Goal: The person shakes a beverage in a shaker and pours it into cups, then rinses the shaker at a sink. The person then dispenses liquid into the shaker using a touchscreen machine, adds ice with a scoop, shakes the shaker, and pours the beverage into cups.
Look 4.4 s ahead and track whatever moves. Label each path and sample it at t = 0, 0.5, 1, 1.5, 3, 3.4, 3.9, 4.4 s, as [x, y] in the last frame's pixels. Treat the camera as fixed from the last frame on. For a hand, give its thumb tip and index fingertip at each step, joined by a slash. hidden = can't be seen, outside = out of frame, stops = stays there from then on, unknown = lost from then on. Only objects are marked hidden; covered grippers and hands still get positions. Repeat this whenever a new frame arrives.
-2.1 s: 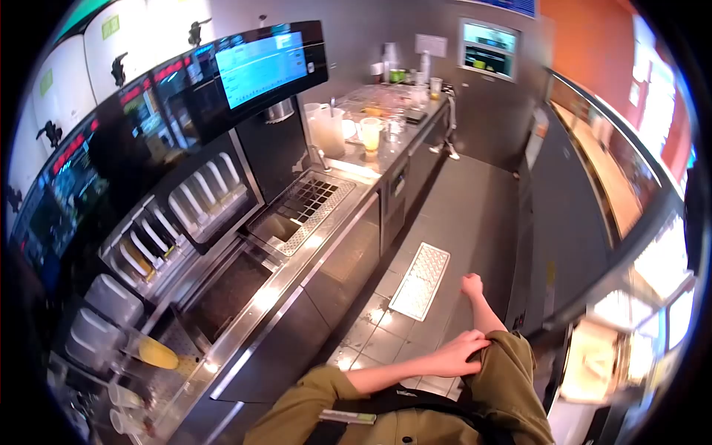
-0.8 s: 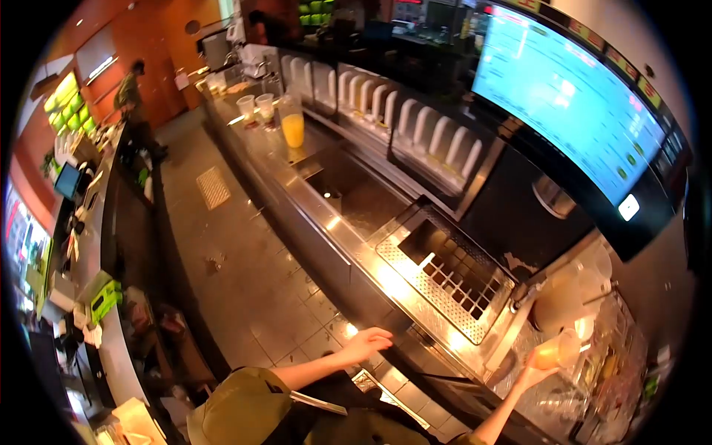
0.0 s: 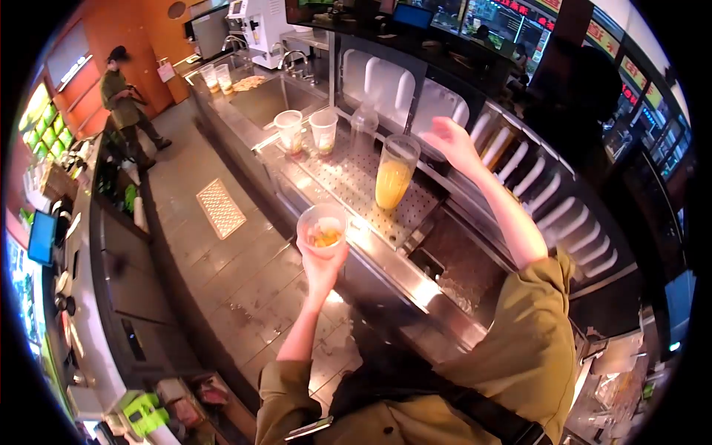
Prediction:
clear plastic cup with orange fruit slices: [324, 233] [342, 152] stops
tall clear shaker body: [395, 174] [395, 174] [392, 173] [390, 181] [476, 284] [594, 332] [583, 305] [495, 249]
clear domed shaker strainer lid: [365, 118] [359, 114] [385, 111] [388, 112] [525, 398] outside [585, 413] [518, 355]
small clear shaker cap: [368, 105] [363, 105] [394, 99] [390, 103] [538, 420] outside [579, 432] [518, 376]
left hand: [346, 246]/[306, 225] [353, 167]/[327, 149] [391, 151]/[375, 118] [416, 155]/[397, 116] [577, 211]/[586, 226] [652, 302]/[645, 293] [643, 274]/[627, 245] [552, 221]/[525, 179]
right hand: [425, 139]/[431, 122] [358, 113]/[367, 104] [405, 131]/[408, 116] [400, 132]/[406, 113] [463, 425]/[537, 398] outside outside [471, 398]/[487, 372]

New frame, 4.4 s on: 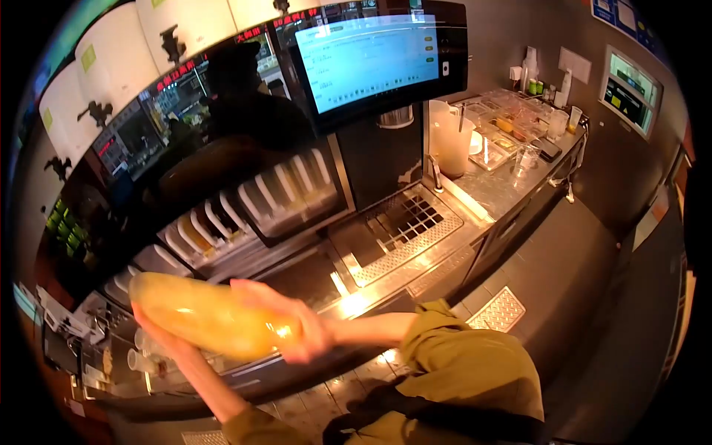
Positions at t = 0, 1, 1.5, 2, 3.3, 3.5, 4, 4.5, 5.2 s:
tall clear shaker body: [195, 311] outside outside [165, 439] [170, 391] [197, 389] [206, 389] [186, 396] [149, 368]
clear domed shaker strainer lid: [267, 329] outside outside [188, 442] [160, 385] [167, 386] [177, 371] [160, 372] [146, 329]
small clear shaker cap: [291, 333] [206, 444] outside [190, 441] [158, 383] [149, 386] [136, 360] [193, 332] hidden
left hand: [130, 314]/[138, 295] outside/[113, 423] [124, 443]/[121, 425] [123, 435]/[123, 416] [171, 406]/[164, 405] [203, 400]/[165, 400] [191, 398]/[168, 379] [169, 393]/[154, 383] [143, 368]/[127, 343]
right hand: [298, 374]/[275, 356] outside outside/[177, 442] outside/[173, 434] [156, 386]/[151, 373] [146, 384]/[157, 383] [148, 367]/[137, 357] [200, 340]/[193, 331] [142, 311]/[145, 319]

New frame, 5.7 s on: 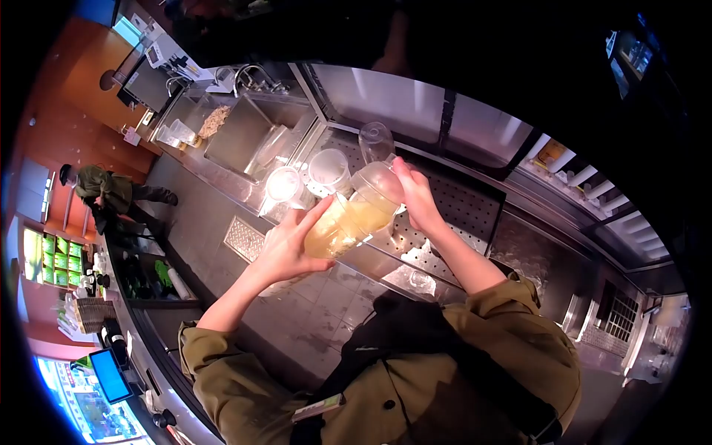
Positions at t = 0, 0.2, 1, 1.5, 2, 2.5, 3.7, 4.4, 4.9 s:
clear plastic cup with orange fruit slices: [378, 214] [378, 214] [378, 214] [378, 214] [378, 214] [378, 214] [372, 215] [208, 294] [123, 328]
tall clear shaker body: [326, 236] [327, 231] [321, 231] [320, 228] [319, 229] [317, 226] [268, 313] [206, 381] [163, 371]
clear domed shaker strainer lid: [378, 184] [379, 182] [381, 182] [380, 180] [378, 181] [376, 178] [241, 296] [182, 378] [147, 370]
left hand: [328, 266]/[328, 197] [326, 264]/[327, 196] [321, 258]/[327, 191] [316, 262]/[321, 191] [316, 264]/[315, 194] [315, 263]/[315, 190] [290, 322]/[233, 314] [219, 382]/[195, 388] [166, 369]/[162, 381]
right hand: [400, 158]/[383, 166] [400, 159]/[386, 167] [401, 160]/[384, 164] [401, 157]/[388, 155] [398, 157]/[381, 161] [396, 155]/[380, 160] [370, 236]/[340, 185] [190, 313]/[162, 285] [119, 333]/[106, 327]

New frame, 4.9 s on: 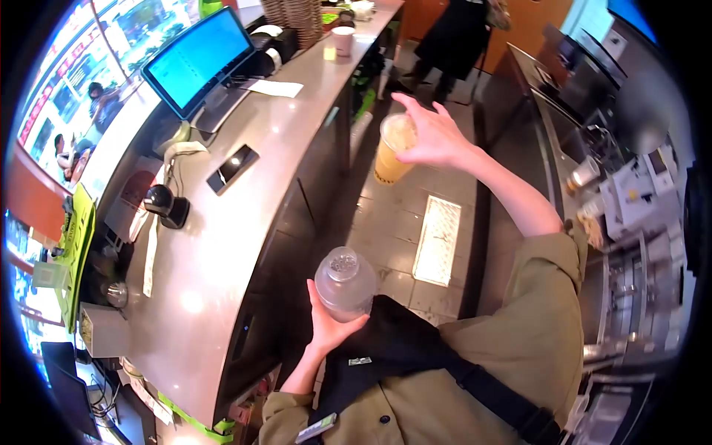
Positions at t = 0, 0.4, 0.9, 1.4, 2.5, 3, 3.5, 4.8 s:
clear plastic cup with orange fruit slices: [395, 148] [287, 84] [282, 66] hidden hidden hidden hidden hidden
tall clear shaker body: [347, 298] [311, 213] [323, 169] [591, 259] [597, 269] [594, 294] [587, 298] [591, 291]
clear domed shaker strainer lid: [345, 275] [315, 202] [325, 163] [604, 264] [573, 298] [596, 356] [581, 383] [581, 383]
left hand: [366, 318]/[305, 279] [331, 223]/[281, 203] [336, 184]/[294, 157] [580, 270]/[594, 242] [594, 277]/[600, 256] [591, 295]/[603, 283] [589, 302]/[598, 285] [586, 295]/[594, 285]
right hand: [402, 156]/[396, 97] [289, 91]/[282, 61] [282, 84]/[287, 60] [619, 258]/[624, 255] [585, 296]/[578, 293] [603, 351]/[602, 364] [549, 430]/[544, 438] [612, 307]/[612, 316]

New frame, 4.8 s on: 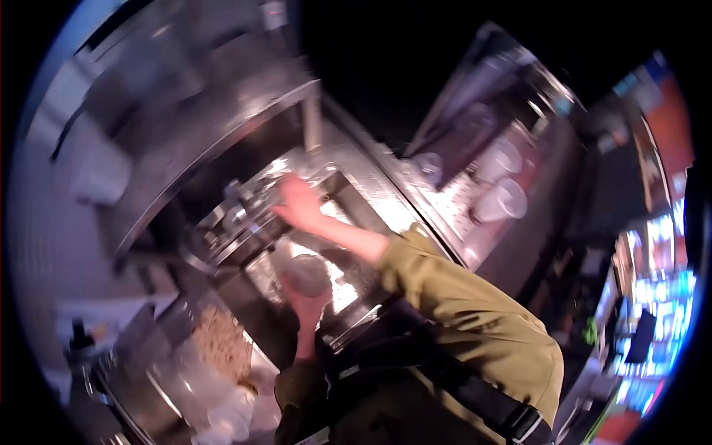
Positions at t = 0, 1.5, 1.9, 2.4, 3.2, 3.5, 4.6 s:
tall clear shaker body: [306, 278] [597, 206] [599, 138] [568, 66] [568, 56] stops
left hand: [329, 290]/[284, 273] [602, 213]/[594, 186] [601, 123]/[589, 112] [573, 61]/[561, 45] [570, 54]/[564, 42] stops
right hand: [281, 201]/[293, 186] [589, 229]/[599, 211] [613, 177]/[611, 179] [598, 81]/[599, 76] [598, 50]/[601, 50] stops

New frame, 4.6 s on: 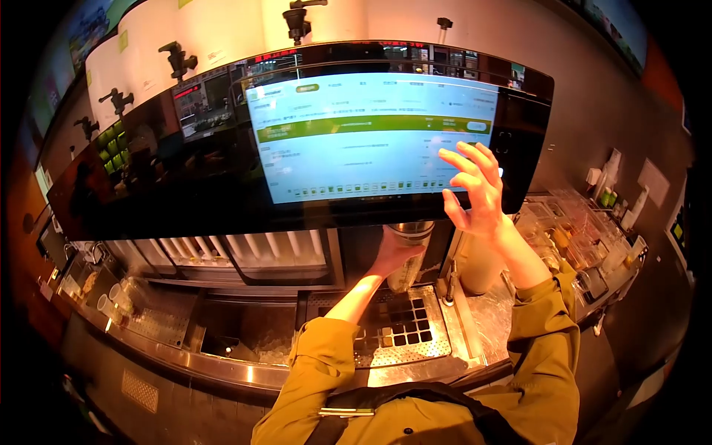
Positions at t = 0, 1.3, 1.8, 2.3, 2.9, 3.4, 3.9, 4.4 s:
right hand: [450, 185]/[456, 182] [436, 217]/[443, 212] [439, 217]/[444, 214] [482, 233]/[485, 226] [488, 202]/[487, 189] [477, 191]/[472, 172] [481, 189]/[478, 171] [481, 185]/[477, 168]

